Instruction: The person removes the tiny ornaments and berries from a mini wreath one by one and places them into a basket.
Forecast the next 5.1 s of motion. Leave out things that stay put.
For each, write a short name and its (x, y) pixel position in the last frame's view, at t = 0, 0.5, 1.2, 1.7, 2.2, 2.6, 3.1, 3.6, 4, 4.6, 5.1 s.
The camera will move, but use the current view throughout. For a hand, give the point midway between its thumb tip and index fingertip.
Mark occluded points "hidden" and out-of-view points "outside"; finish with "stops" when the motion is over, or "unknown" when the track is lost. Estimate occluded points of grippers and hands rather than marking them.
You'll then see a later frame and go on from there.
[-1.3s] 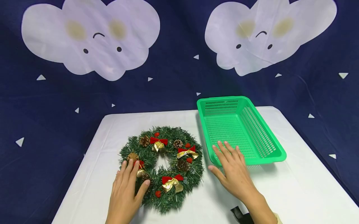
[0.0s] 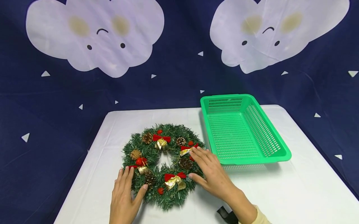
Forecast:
brown pine cone: (185, 163) (185, 163) (185, 163) (185, 163) (185, 163) (185, 163) (186, 162) (186, 163) (186, 163) (188, 162) (192, 156)
right hand: (190, 164) (187, 165) (185, 166) (185, 164) (184, 165) (184, 165) (185, 164) (185, 165) (185, 164) (187, 162) (192, 156)

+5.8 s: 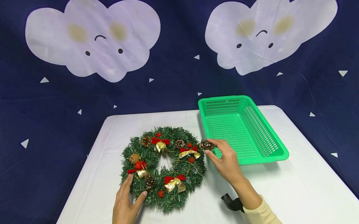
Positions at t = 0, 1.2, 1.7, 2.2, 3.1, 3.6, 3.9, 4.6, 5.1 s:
brown pine cone: (207, 145) (219, 139) (225, 135) (231, 131) (234, 131) (235, 132) (235, 135) (238, 151) (238, 151)
right hand: (207, 146) (220, 140) (225, 136) (232, 131) (235, 129) (235, 130) (234, 133) (235, 134) (232, 130)

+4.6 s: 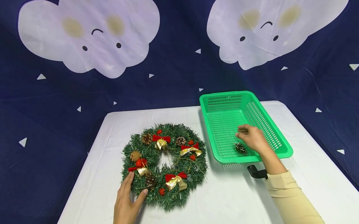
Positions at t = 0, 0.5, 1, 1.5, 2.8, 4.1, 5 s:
right hand: (238, 131) (234, 127) (225, 128) (216, 133) (180, 159) (154, 177) (149, 180)

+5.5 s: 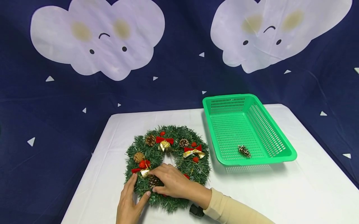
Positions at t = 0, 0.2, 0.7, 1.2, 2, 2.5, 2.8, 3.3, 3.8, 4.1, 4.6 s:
brown pine cone: (154, 182) (154, 182) (155, 180) (163, 172) (181, 148) (195, 142) (201, 140) (206, 139) (219, 133) (224, 132) (230, 132)
right hand: (150, 182) (150, 182) (150, 180) (156, 171) (178, 148) (195, 141) (200, 140) (205, 138) (219, 133) (225, 131) (230, 129)

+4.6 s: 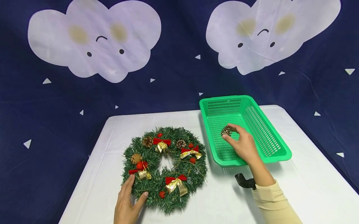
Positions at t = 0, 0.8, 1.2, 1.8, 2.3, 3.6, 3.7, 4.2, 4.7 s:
brown pine cone: (226, 132) (227, 133) (228, 135) (228, 137) (229, 146) stops
right hand: (226, 130) (226, 130) (227, 133) (226, 136) (227, 135) (226, 135) (226, 135) (226, 132) (218, 129)

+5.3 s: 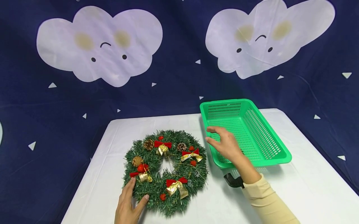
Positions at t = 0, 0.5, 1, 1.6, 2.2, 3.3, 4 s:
right hand: (207, 134) (200, 137) (190, 142) (175, 146) (163, 149) (138, 155) (134, 158)

